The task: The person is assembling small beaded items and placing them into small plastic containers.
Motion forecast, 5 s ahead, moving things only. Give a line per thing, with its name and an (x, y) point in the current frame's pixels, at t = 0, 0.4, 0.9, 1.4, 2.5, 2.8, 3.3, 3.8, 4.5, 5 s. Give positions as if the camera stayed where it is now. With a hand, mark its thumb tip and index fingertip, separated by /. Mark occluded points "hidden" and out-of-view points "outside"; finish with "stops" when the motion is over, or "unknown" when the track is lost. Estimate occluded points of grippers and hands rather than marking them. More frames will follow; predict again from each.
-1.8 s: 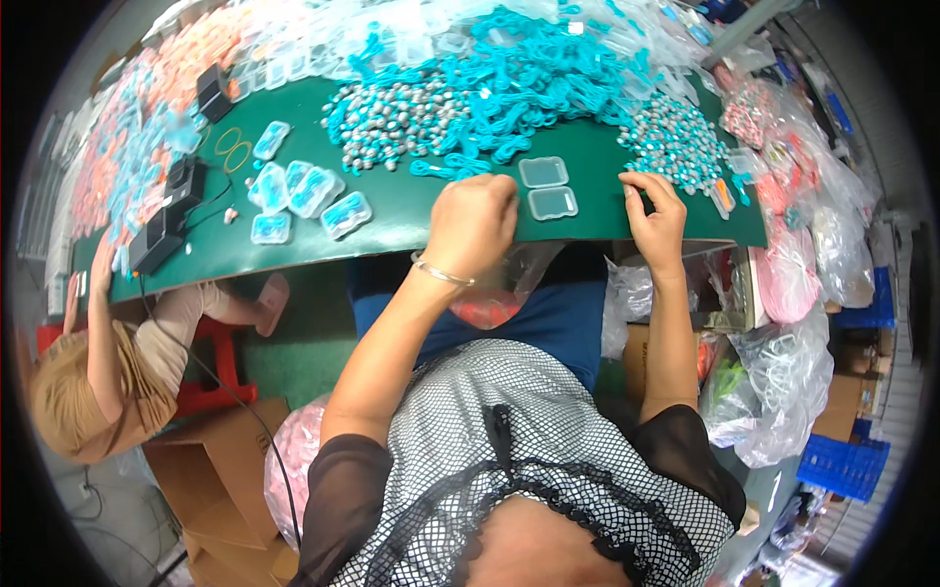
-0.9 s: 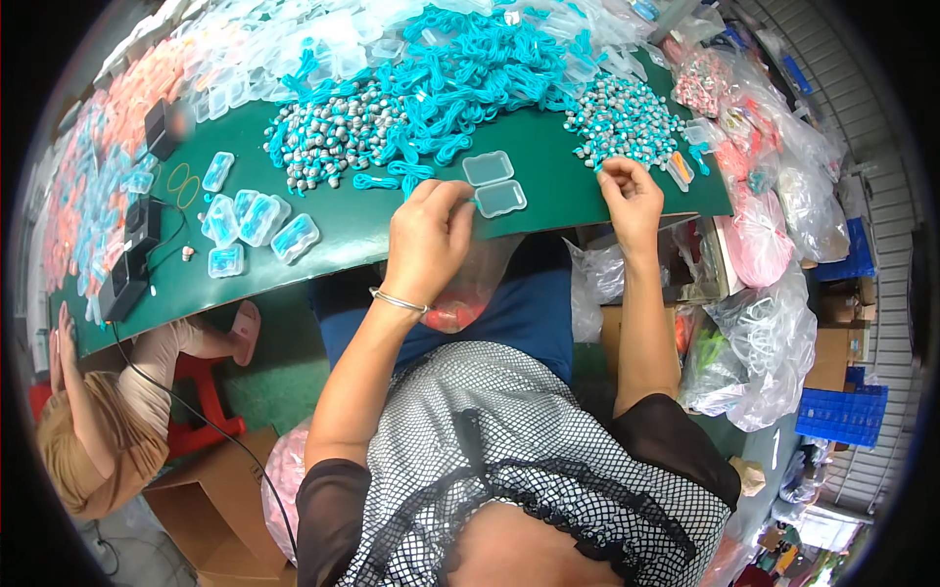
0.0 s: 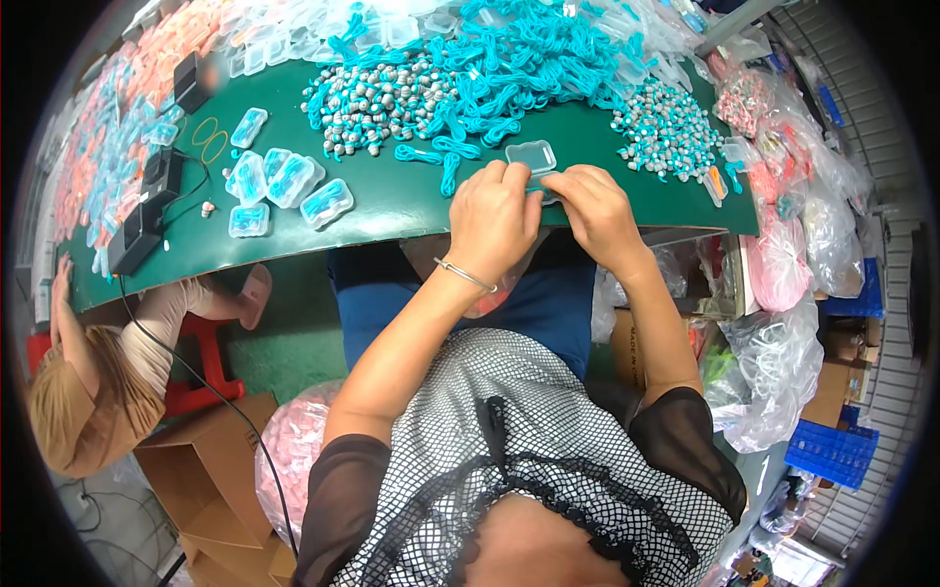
clear hinged plastic case: (535, 167) (541, 167) (539, 168) (539, 175) (537, 179) (536, 178) (544, 186) (546, 190) (542, 193) (525, 210)
coiled teal cord: hidden hidden hidden (562, 98) (540, 186) (541, 185) (544, 192) (542, 190) hidden hidden
teal and grey earplug: (538, 182) (549, 187) (544, 194) (540, 202) (540, 202) (540, 202) (540, 202) hidden hidden hidden
left hand: (536, 193)/(526, 178) (533, 203)/(527, 169) (536, 203)/(530, 170) (535, 211)/(526, 178) (531, 215)/(522, 176) (531, 214)/(522, 176) (535, 214)/(526, 158) (531, 213)/(524, 166) (532, 213)/(519, 177) (521, 221)/(503, 204)
right hand: (561, 194)/(551, 179) (562, 189)/(555, 173) (558, 188)/(562, 178) (566, 111)/(564, 104) (556, 189)/(556, 172) (558, 177)/(553, 157) (564, 172)/(562, 157) (571, 206)/(565, 186) (562, 207)/(560, 181) (530, 218)/(527, 195)

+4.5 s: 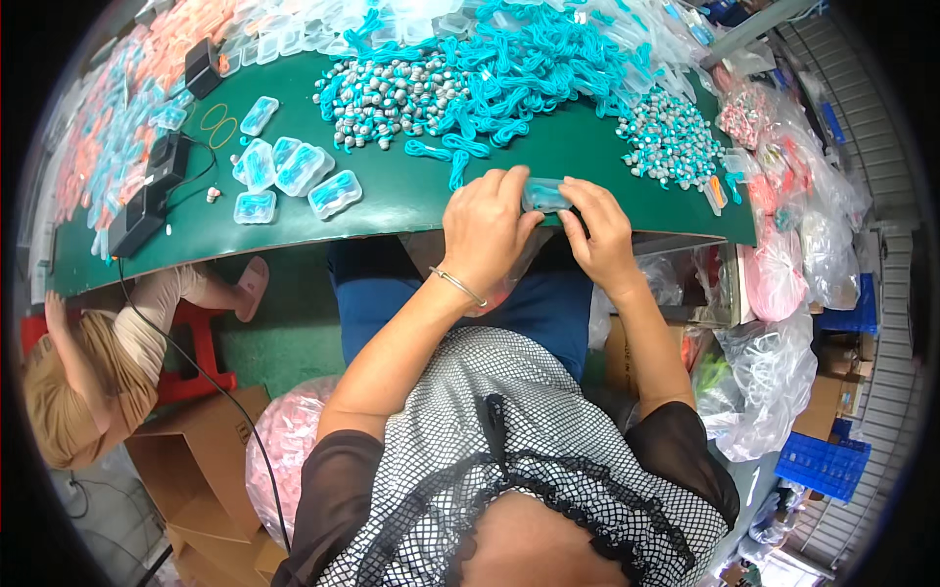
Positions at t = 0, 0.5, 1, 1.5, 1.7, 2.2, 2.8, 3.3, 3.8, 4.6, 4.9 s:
clear hinged plastic case: (546, 195) (531, 210) (263, 124) (276, 120) stops
clear hinged plastic case: hidden hidden hidden hidden hidden hidden hidden (488, 60) (487, 83) (486, 103) (486, 103)
left hand: (536, 215)/(525, 179) (526, 220)/(509, 203) (264, 126)/(250, 118) (268, 81)/(268, 67) (286, 67)/(286, 54) (392, 14)/(371, 1) (417, 9)/outside (493, 71)/(479, 53) (487, 126)/(493, 101) (418, 131)/(413, 124) (427, 134)/(423, 127)
right hand: (565, 210)/(565, 184) (534, 219)/(532, 196) (515, 178)/(505, 170) (516, 157)/(506, 149) (525, 152)/(518, 145) (516, 167)/(509, 160) (514, 164)/(508, 160) (517, 114)/(530, 75) (567, 157)/(564, 131) (577, 165)/(572, 148) (582, 166)/(575, 155)

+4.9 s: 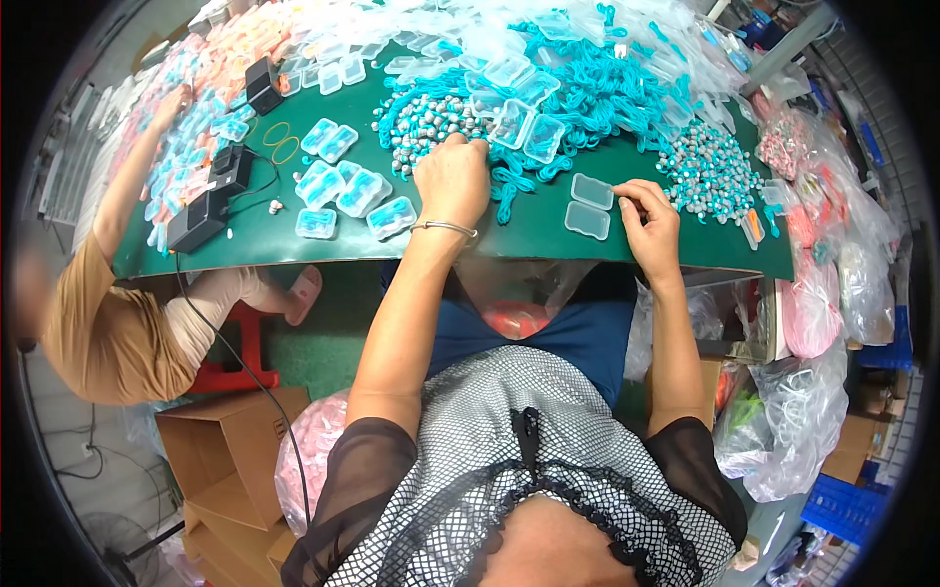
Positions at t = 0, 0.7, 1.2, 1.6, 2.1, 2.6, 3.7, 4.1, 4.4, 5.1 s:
clear hinged plastic case: (589, 205) (589, 205) (589, 205) (592, 202) (589, 215) (582, 219) (601, 231) (505, 208) (326, 170) hidden
clear hinged plastic case: (527, 131) (527, 131) (527, 131) (527, 131) (527, 131) (527, 131) (527, 131) (527, 131) (523, 145) (530, 159)
coiled teal cord: hidden hidden hidden hidden (564, 169) (602, 210) hidden hidden hidden hidden
left hand: (481, 165)/(478, 158) (527, 224)/(534, 217) (555, 221)/(561, 213) (579, 224)/(583, 217) (580, 243)/(578, 207) (577, 251)/(571, 210) (591, 239)/(579, 223) (499, 225)/(481, 206) (337, 159)/(317, 152) (365, 207)/(321, 173)
right hand: (624, 201)/(618, 190) (685, 208)/(684, 200) (658, 201)/(661, 196) (595, 225)/(599, 222) (568, 173)/(567, 155) (618, 214)/(617, 201) (600, 241)/(601, 216) (549, 230)/(544, 190) (531, 185)/(530, 148) (419, 238)/(375, 167)

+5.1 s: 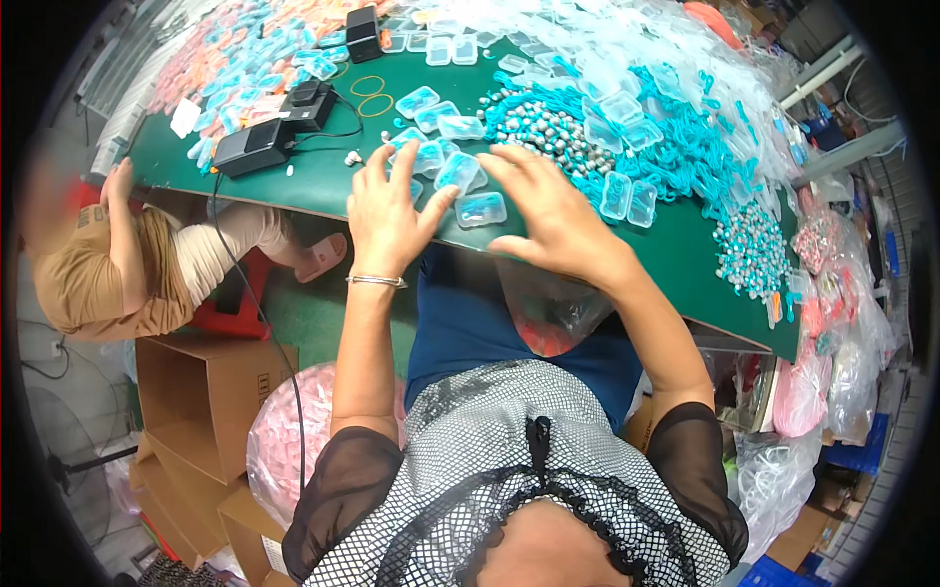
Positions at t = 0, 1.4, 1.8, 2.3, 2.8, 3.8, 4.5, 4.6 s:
clear hinged plastic case: (438, 116) (438, 116) (438, 116) (439, 128) (422, 95) hidden hidden hidden
filled clear plastic case: (480, 210) (480, 210) (480, 210) (480, 210) (480, 210) (480, 210) (466, 177) (443, 159)
filled clear plastic case: (407, 142) (407, 142) (407, 142) (405, 144) (437, 138) (319, 86) hidden hidden
left hand: (448, 191)/(413, 143) (227, 49)/(230, 55) (384, 121)/(373, 87) (441, 173)/(411, 130) (480, 171)/(461, 141) (335, 92)/(334, 98) (348, 55)/(342, 42) (361, 83)/(351, 62)
right hand: (500, 238)/(485, 158) (389, 91)/(374, 56) (476, 141)/(432, 110) (454, 147)/(439, 118) (442, 107)/(410, 85) (298, 31)/(299, 22) (483, 205)/(466, 181) (455, 181)/(442, 158)

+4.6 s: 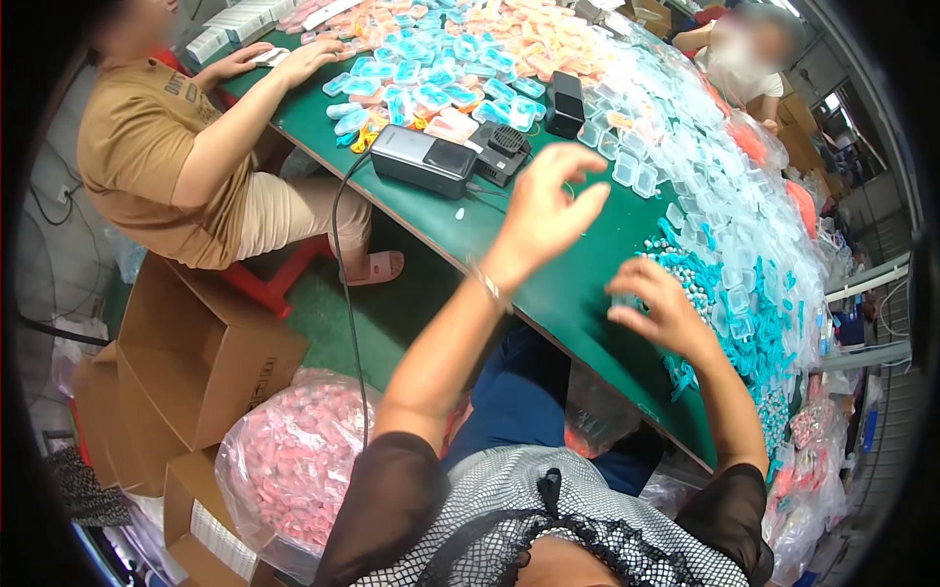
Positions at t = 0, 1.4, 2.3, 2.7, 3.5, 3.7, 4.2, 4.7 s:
clear hinged plastic case: hidden (718, 380) (717, 373) (697, 405) stops
left hand: (599, 188)/(596, 158) (588, 304)/(597, 296) (655, 368)/(665, 361) (638, 337)/(646, 327) (368, 126)/(372, 121) (374, 130)/(378, 126) (376, 125)/(372, 123) (416, 82)/(418, 79)
right hand: (612, 311)/(613, 286) (667, 382)/(668, 375) (698, 381)/(702, 377) (686, 418)/(693, 415) (697, 422)/(705, 408) stops

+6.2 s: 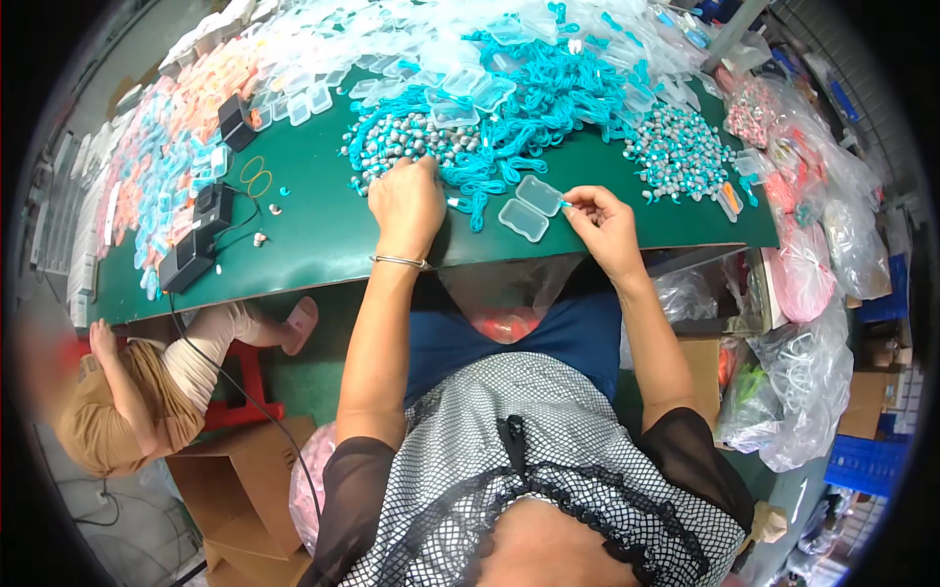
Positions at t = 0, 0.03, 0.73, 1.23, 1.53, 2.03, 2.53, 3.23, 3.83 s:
clear hinged plastic case: (530, 208) (530, 208) (538, 208) (532, 209) (535, 213) (535, 214) (536, 215) (548, 221) (336, 226)
coiled teal cord: hidden hidden hidden hidden (528, 165) (537, 216) (536, 224) hidden hidden
teal and grey earplug: (567, 204) (566, 204) (549, 223) (537, 235) (544, 234) (544, 234) (544, 234) hidden hidden
left hand: (435, 181)/(430, 176) (434, 180)/(428, 175) (527, 227)/(522, 222) (524, 243)/(519, 214) (519, 243)/(517, 208) (525, 248)/(518, 214) (525, 248)/(515, 215) (534, 237)/(529, 213) (341, 243)/(323, 223)
right hand: (567, 209)/(565, 200) (566, 210)/(565, 201) (554, 230)/(554, 216) (545, 231)/(547, 228) (545, 173)/(547, 163) (561, 219)/(564, 209) (553, 211)/(547, 196) (548, 232)/(542, 210) (471, 131)/(467, 122)

